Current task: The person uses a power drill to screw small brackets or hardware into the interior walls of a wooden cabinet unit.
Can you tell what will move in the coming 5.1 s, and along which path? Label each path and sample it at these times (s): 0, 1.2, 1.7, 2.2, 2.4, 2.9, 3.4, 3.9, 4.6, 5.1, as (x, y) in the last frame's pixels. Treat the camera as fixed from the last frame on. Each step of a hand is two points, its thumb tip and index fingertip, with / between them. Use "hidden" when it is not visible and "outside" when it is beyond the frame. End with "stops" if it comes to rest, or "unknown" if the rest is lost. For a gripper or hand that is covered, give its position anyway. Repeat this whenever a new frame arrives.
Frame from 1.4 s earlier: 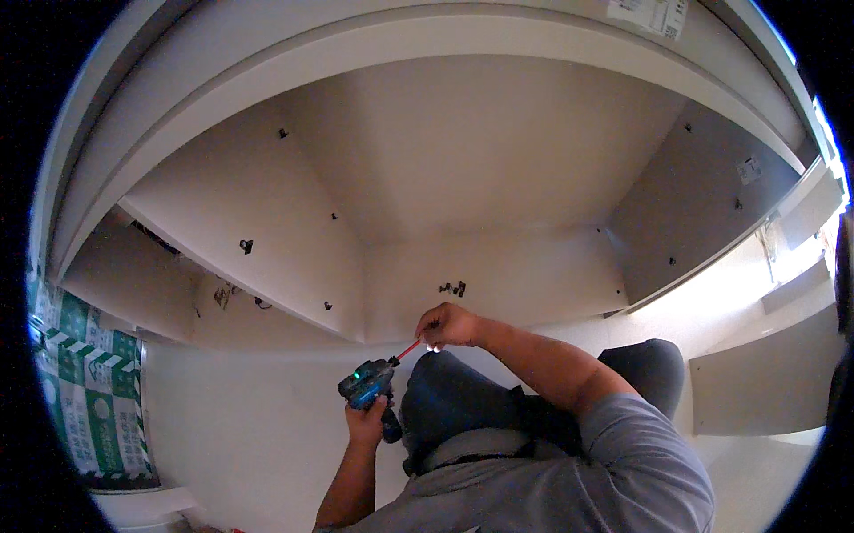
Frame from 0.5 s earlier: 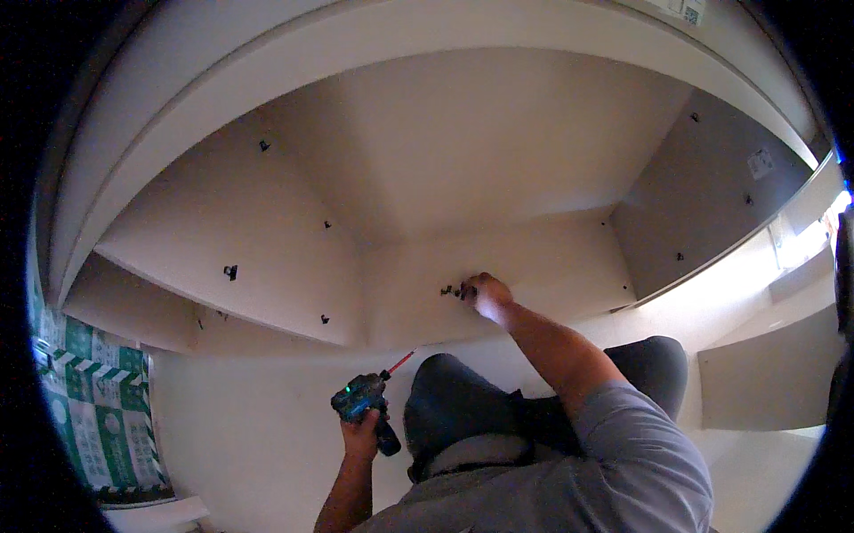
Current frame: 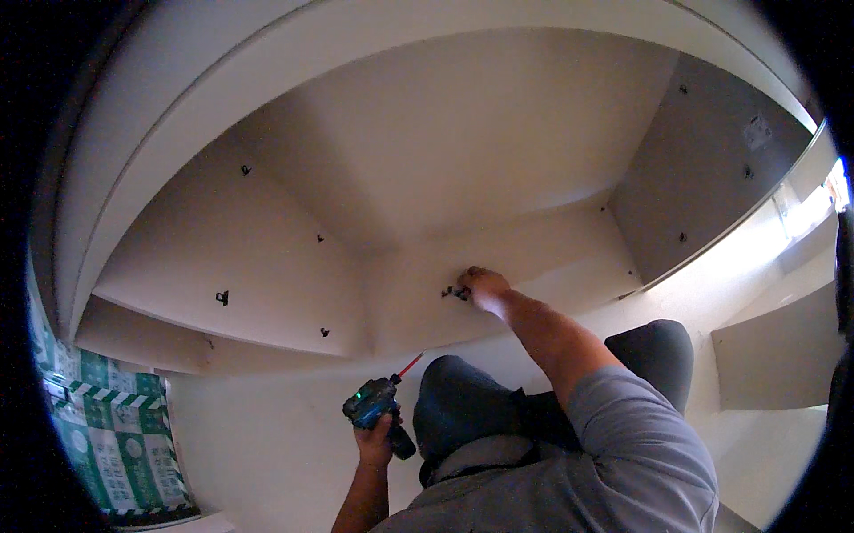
blue-black cordless drill with red bit: (372, 402) (381, 378) (387, 364) (368, 343) (342, 353) (309, 378) (333, 367) (337, 373) stops
small metal shelf bracket: (464, 288) (468, 364) (441, 369) (420, 372) (420, 372) (432, 360) (405, 370) (337, 390) (335, 381) (328, 379)
left hand: (389, 415)/(380, 399) (395, 396)/(396, 373) (397, 384)/(403, 363) (375, 357)/(377, 343) (349, 363)/(352, 352) (317, 386)/(318, 376) (340, 381)/(343, 364) (344, 390)/(350, 370) (348, 391)/(352, 369) (337, 395)/(355, 369)
right hand: (470, 291)/(465, 287) (458, 356)/(458, 349) (448, 386)/(442, 382) (478, 365)/(482, 351) (488, 366)/(490, 355) (430, 365)/(433, 362) (439, 367)/(441, 367) (390, 372)/(391, 360) stops

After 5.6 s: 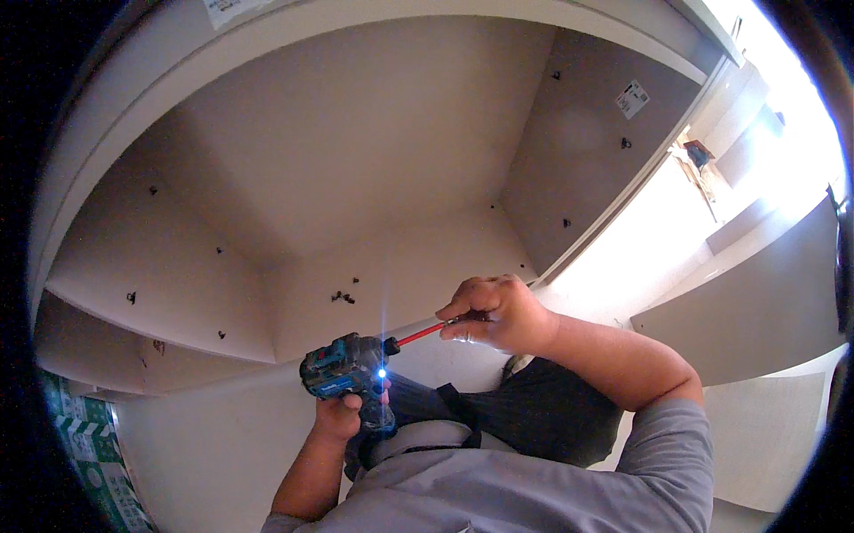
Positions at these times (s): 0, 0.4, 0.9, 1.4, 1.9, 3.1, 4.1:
blue-black cordless drill with red bit: (344, 369) (345, 367) (353, 356) (441, 228) (474, 180) stops
small metal shelf bracket: (452, 321) (451, 308) (470, 285) (517, 190) (543, 155) stops
left hand: (352, 403)/(369, 364) (372, 393)/(372, 364) (376, 381)/(376, 352) (448, 241)/(448, 239) (478, 192)/(477, 192) stops
right hand: (449, 340)/(446, 320) (449, 339)/(445, 317) (453, 337)/(444, 293) (533, 385)/(511, 337) (551, 379)/(527, 337) (554, 376)/(531, 337) (552, 366)/(529, 323)

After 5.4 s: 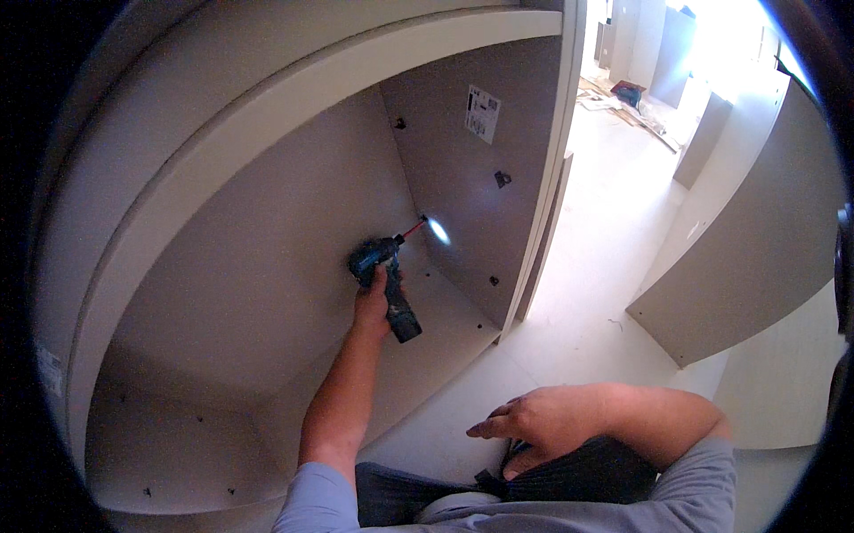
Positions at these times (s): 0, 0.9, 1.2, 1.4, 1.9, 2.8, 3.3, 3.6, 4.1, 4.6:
blue-black cordless drill with red bit: (378, 261) (384, 378) (395, 383) (386, 375) (378, 365) (378, 365) (373, 366) (379, 363) (348, 405) (447, 450)
bunch of small brackets and screws: (318, 419) (318, 419) (318, 419) (318, 419) (318, 419) (349, 484) (359, 466) (352, 500) hidden hidden
left hand: (381, 267)/(392, 272) (407, 409)/(412, 375) (421, 465)/(411, 436) (351, 485)/(359, 488) (337, 466)/(347, 460) (331, 465)/(337, 461) (350, 461)/(354, 454) (338, 488)/(339, 488) (179, 519)/(185, 518) (168, 510)/(165, 506)
right hand: (511, 473)/(474, 430) (439, 433)/(422, 368) (422, 392)/(403, 370) (411, 368)/(388, 352) (355, 390)/(334, 373) (350, 498)/(329, 485) (404, 371)/(389, 350) (400, 374)/(393, 352) (387, 402)/(350, 388) (478, 429)/(417, 428)

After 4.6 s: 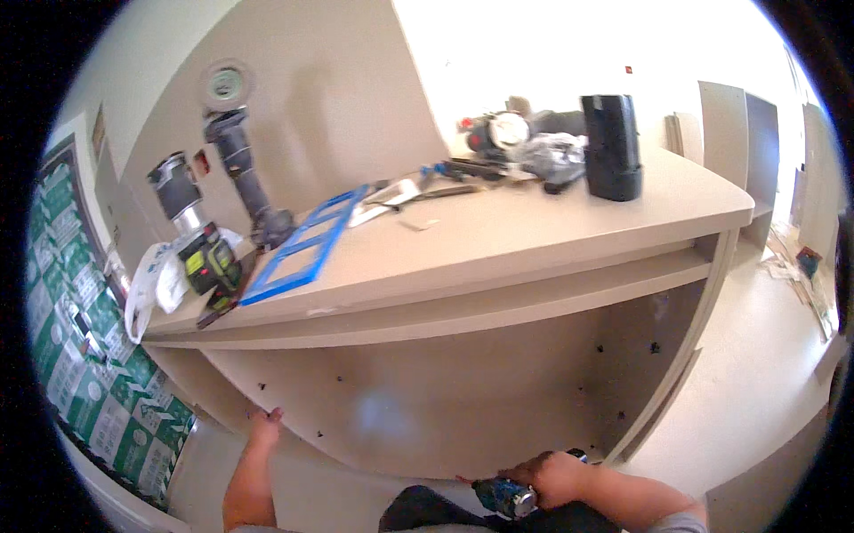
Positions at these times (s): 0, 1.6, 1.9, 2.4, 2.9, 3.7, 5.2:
blue-black cordless drill with red bit: (507, 497) (222, 481) (210, 441) (214, 395) (220, 421) (209, 412) (216, 404)
bunch of small brackets and screws: hidden (231, 518) (221, 492) (207, 422) (205, 440) (192, 421) (193, 411)
left hand: (281, 411)/(279, 408) (236, 511)/(240, 508) (228, 487)/(230, 482) (209, 415)/(213, 414) (210, 432)/(213, 433) (193, 413)/(198, 414) (192, 401)/(198, 401)
right hand: (534, 496)/(503, 473) (216, 493)/(213, 477) (199, 461)/(204, 447) (205, 410)/(209, 405) (212, 433)/(218, 426) (199, 424)/(204, 417) (205, 414)/(210, 408)

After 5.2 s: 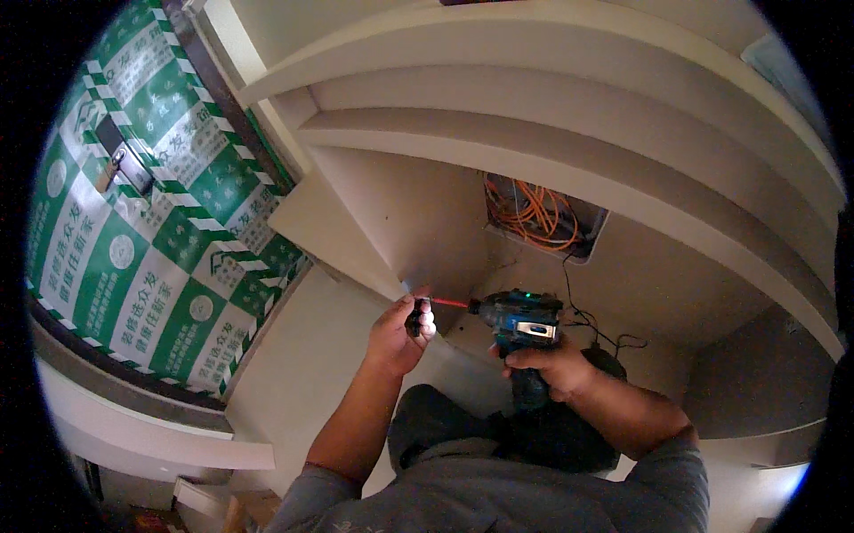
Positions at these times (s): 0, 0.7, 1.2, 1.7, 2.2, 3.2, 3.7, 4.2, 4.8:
blue-black cordless drill with red bit: (522, 321) (523, 311) (527, 299) (494, 265) (493, 263) (498, 259) (519, 324) (506, 357) (504, 360)
bunch of small brackets and screws: (415, 324) hidden hidden (411, 264) (403, 264) (405, 267) (418, 393) (431, 374) (415, 377)
small metal shelf bracket: (418, 301) (423, 290) (426, 272) (394, 226) (393, 224) (390, 225) stops
left hand: (406, 295)/(422, 292) (423, 287)/(432, 290) (425, 267)/(434, 269) (391, 230)/(405, 222) (392, 238)/(397, 231) (392, 235)/(401, 223) (419, 374)/(426, 368) (428, 357)/(435, 344) (409, 350)/(422, 344)
right hand: (511, 361)/(502, 332) (512, 352)/(501, 330) (509, 341)/(502, 313) (472, 305)/(469, 274) (470, 299)/(472, 266) (482, 284)/(483, 255) (511, 337)/(499, 313) (517, 369)/(495, 334) (524, 376)/(496, 339)

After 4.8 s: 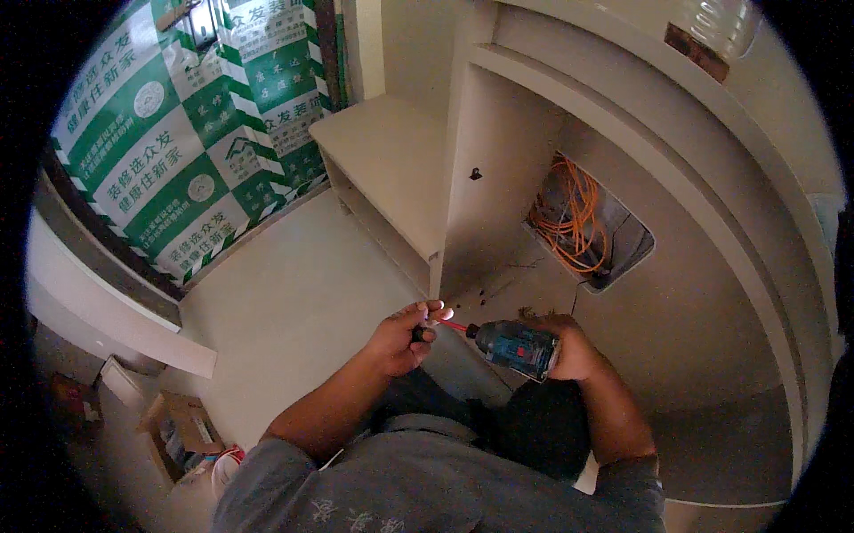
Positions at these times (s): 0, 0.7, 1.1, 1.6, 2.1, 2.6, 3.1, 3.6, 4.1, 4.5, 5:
blue-black cordless drill with red bit: (516, 348) (543, 325) (578, 305) (567, 311) (555, 318) (542, 320) (560, 297) (603, 248) (586, 235) (587, 252) (597, 264)
bunch of small brackets and screws: (418, 334) (456, 308) (444, 315) (431, 310) (426, 306) (433, 291) (466, 270) hidden hidden hidden hidden
small metal shelf bracket: hidden hidden hidden (439, 295) (438, 276) (451, 278) (476, 251) (544, 178) hidden hidden hidden
left hand: (423, 305)/(437, 305) (457, 278)/(470, 272) (444, 292)/(454, 285) (431, 283)/(451, 281) (430, 274)/(450, 266) (438, 272)/(444, 271) (468, 242)/(480, 247) (537, 178)/(544, 181) (555, 152)/(561, 152) (553, 162)/(558, 160) (559, 175)/(557, 167)
right hand: (528, 369)/(517, 325) (532, 350)/(534, 317) (549, 328)/(558, 296) (543, 339)/(550, 306) (538, 347)/(542, 317) (532, 348)/(537, 318) (540, 327)/(546, 296) (575, 264)/(584, 243) (593, 201)/(587, 198) (591, 224)/(592, 213) (601, 233)/(603, 218)

